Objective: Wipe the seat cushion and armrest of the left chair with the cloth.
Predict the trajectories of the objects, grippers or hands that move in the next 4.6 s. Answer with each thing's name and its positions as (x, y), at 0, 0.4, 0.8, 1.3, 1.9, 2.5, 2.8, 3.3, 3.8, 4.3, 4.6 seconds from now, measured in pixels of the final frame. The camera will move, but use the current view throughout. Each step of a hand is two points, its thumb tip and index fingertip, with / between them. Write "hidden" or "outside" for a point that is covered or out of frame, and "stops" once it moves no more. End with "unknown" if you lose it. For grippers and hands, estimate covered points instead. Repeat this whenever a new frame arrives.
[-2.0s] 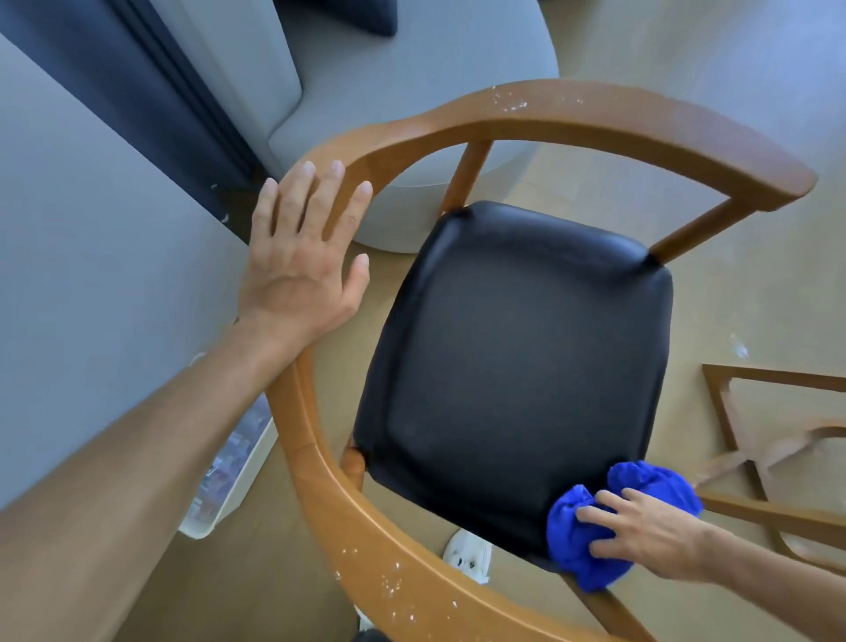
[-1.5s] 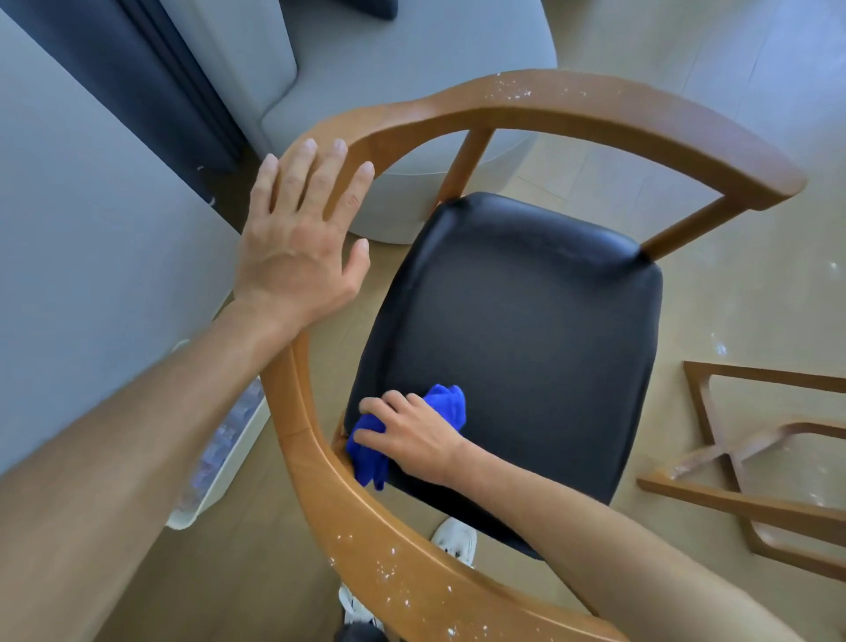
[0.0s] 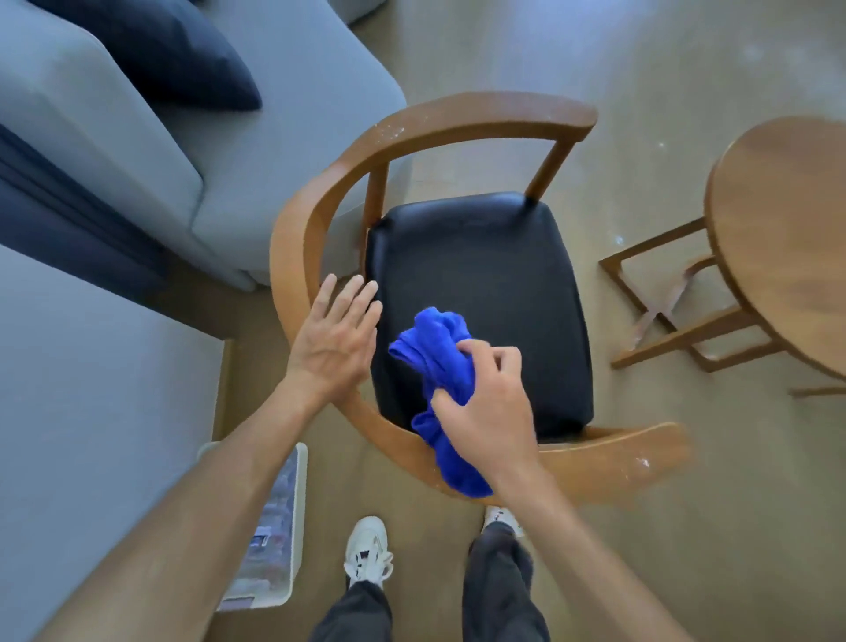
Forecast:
blue cleaning cloth: (440, 384) (396, 454) (696, 445) (502, 466) (458, 463) (564, 459) (479, 457) (452, 459) (452, 447) (317, 292) (406, 404)
left hand: (368, 326)/(367, 304) (371, 340)/(363, 314) (409, 380)/(393, 352) (403, 381)/(392, 353) (402, 382)/(391, 354) (403, 384)/(398, 355) (396, 377)/(395, 351) (415, 391)/(411, 356) (493, 489)/(486, 461) (343, 340)/(338, 336) (417, 430)/(427, 414)
right hand: (440, 390)/(453, 352) (404, 490)/(393, 463) (706, 455)/(711, 431) (499, 488)/(500, 457) (440, 481)/(443, 458) (539, 473)/(552, 448) (491, 491)/(492, 459) (400, 481)/(429, 435) (556, 438)/(545, 445) (551, 432)/(544, 450) (551, 432)/(544, 450)

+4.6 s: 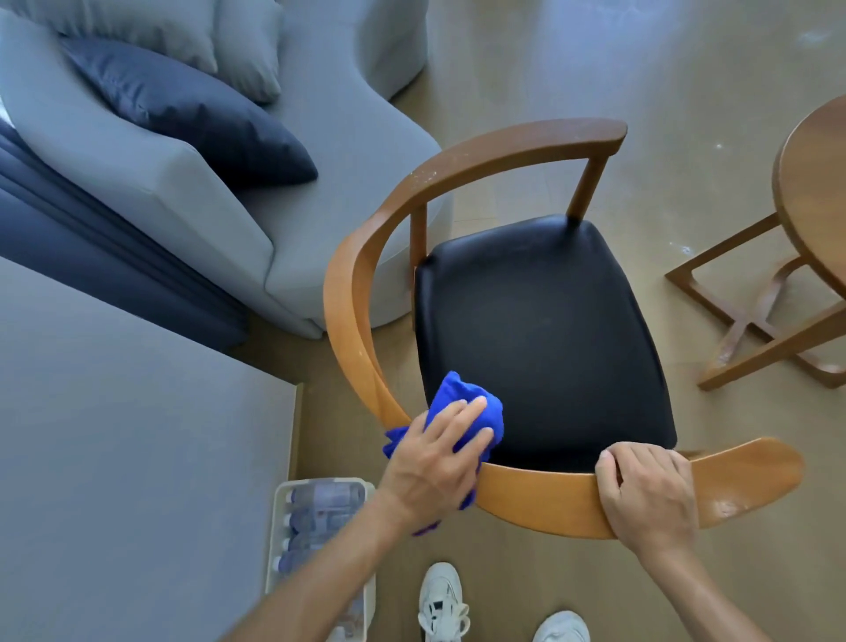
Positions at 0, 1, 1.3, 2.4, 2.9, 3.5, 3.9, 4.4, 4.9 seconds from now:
blue cleaning cloth: (455, 426) (355, 285) (368, 336) (358, 310) (367, 302) (509, 326) hidden hidden hidden
left hand: (467, 452)/(477, 435) (356, 268)/(368, 249) (371, 358)/(383, 337) (367, 301)/(379, 288) (361, 326)/(328, 295) (455, 267)/(474, 110) unknown
right hand: (615, 450)/(611, 472) (441, 426)/(467, 406) (444, 425)/(469, 410) (440, 432)/(463, 419) (455, 423)/(458, 387) (716, 181)/(676, 138) unknown

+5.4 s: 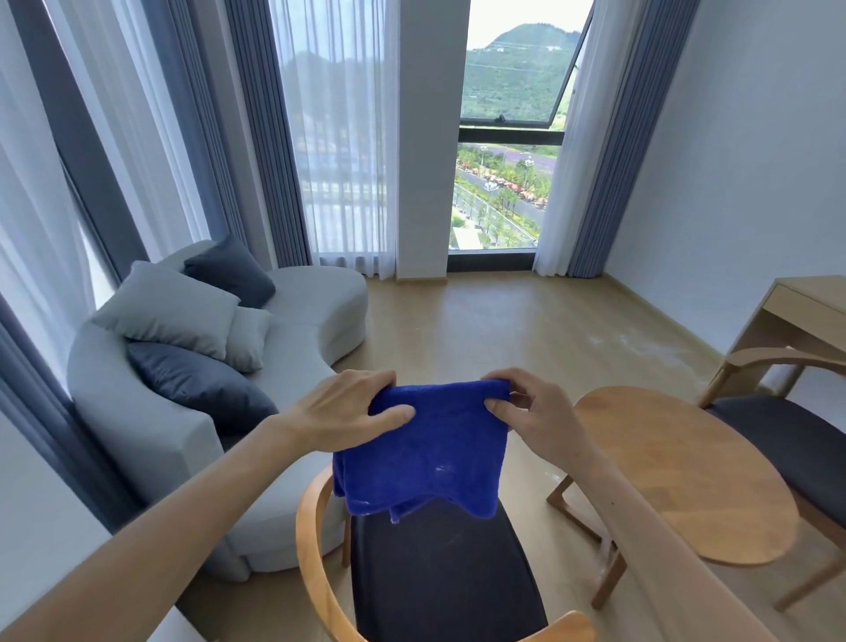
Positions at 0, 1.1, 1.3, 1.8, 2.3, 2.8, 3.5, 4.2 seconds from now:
blue cleaning cloth: (423, 450) (446, 446) (420, 453) (453, 421) (414, 446) (334, 454) (358, 436) (464, 408)
left hand: (406, 401)/(383, 411) (425, 431)/(422, 390) (437, 421)/(429, 391) (453, 389)/(442, 371) (346, 460)/(330, 443) (324, 482)/(304, 468) (328, 481)/(308, 487) (364, 436)/(351, 417)
right hand: (492, 399)/(479, 383) (467, 422)/(465, 393) (459, 422)/(455, 389) (445, 432)/(458, 398) (412, 451)/(409, 435) (348, 488)/(342, 460) (347, 442)/(346, 436) (461, 408)/(462, 398)

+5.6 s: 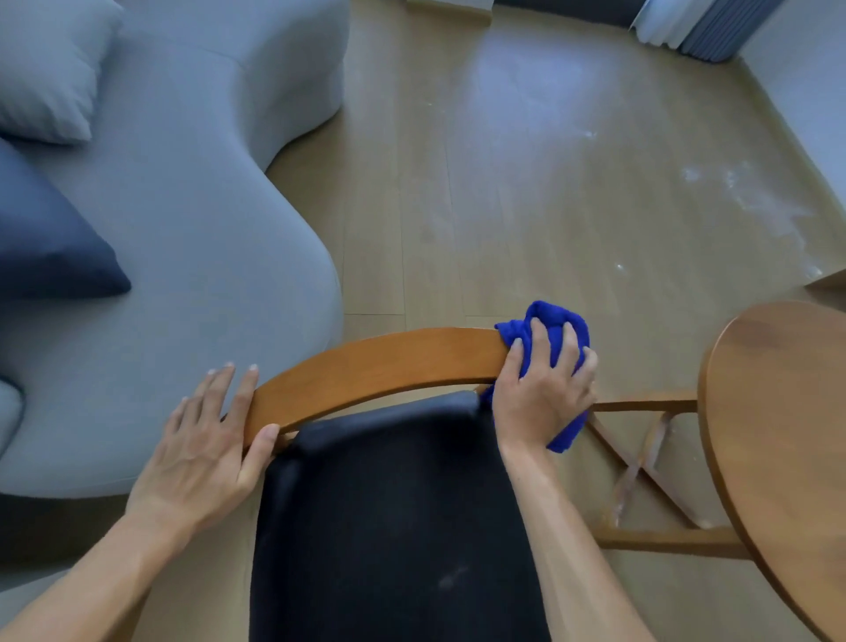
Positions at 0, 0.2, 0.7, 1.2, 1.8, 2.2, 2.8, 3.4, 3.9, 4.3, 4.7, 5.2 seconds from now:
blue cleaning cloth: (547, 364) (357, 367) (529, 353) (479, 498) (484, 469) (507, 451) (565, 547) (506, 446) (508, 564) (450, 485) (464, 620) (413, 445)
left hand: (273, 421)/(250, 375) (269, 422)/(241, 380) (278, 421)/(242, 380) (291, 432)/(281, 377) (459, 373)/(460, 328) (460, 371)/(460, 326) (458, 370)/(458, 325) (460, 371)/(461, 326) (460, 370)/(459, 327) (461, 377)/(461, 330) (374, 385)/(353, 332) (372, 380)/(352, 334)
right hand: (523, 341)/(536, 324) (314, 359)/(317, 342) (517, 342)/(520, 321) (482, 484)/(490, 456) (502, 476)/(488, 446) (505, 460)/(507, 428) (579, 535)/(561, 498) (515, 476)/(496, 436) outside/(500, 566) (427, 509)/(433, 459) outside/(450, 633) (407, 463)/(390, 425)

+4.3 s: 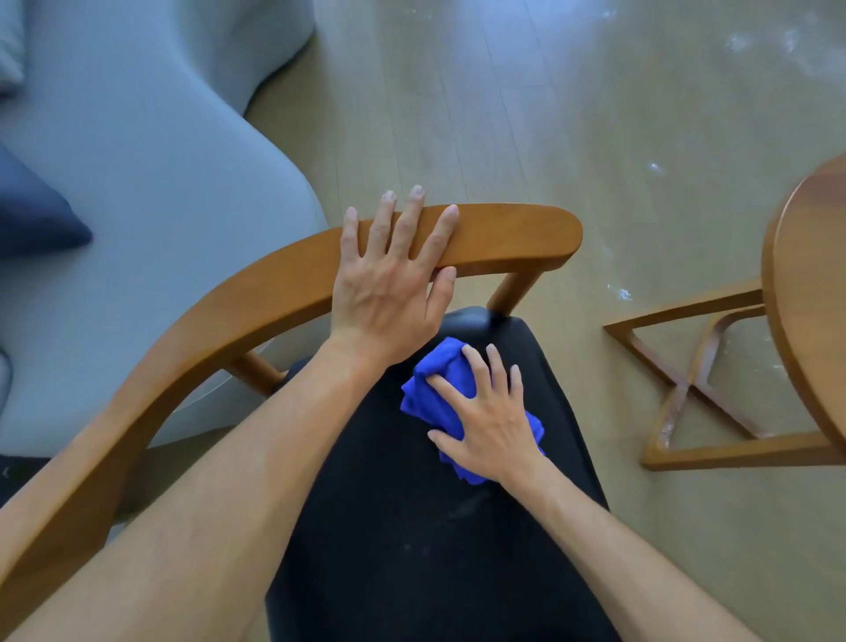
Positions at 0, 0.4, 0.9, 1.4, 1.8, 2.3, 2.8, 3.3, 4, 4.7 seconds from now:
blue cleaning cloth: (459, 405) (486, 545) (413, 366) (373, 408) (404, 617) (367, 580) (440, 419) (497, 356) (572, 461) (335, 452)
left hand: (445, 264)/(440, 208) (334, 282)/(305, 224) stops
right hand: (435, 433)/(437, 380) (520, 575)/(471, 558) (407, 386)/(384, 347) (379, 433)/(345, 400) outside (383, 635)/(336, 618) (455, 457)/(424, 422) (497, 376)/(484, 336) (587, 441)/(564, 402) (297, 483)/(269, 472)

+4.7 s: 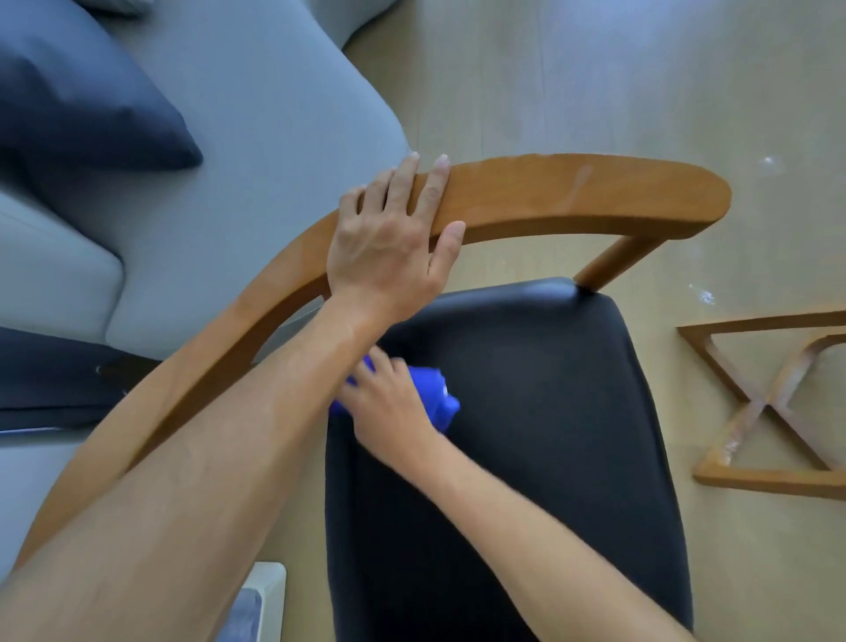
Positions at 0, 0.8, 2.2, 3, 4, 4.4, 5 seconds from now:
blue cleaning cloth: (412, 394) (477, 452) (642, 639) hidden hidden hidden hidden
left hand: (451, 218)/(429, 159) (454, 220)/(432, 160) (452, 332)/(429, 256) unknown
right hand: (374, 417)/(350, 401) (493, 497)/(462, 483) (672, 637)/(616, 606) unknown

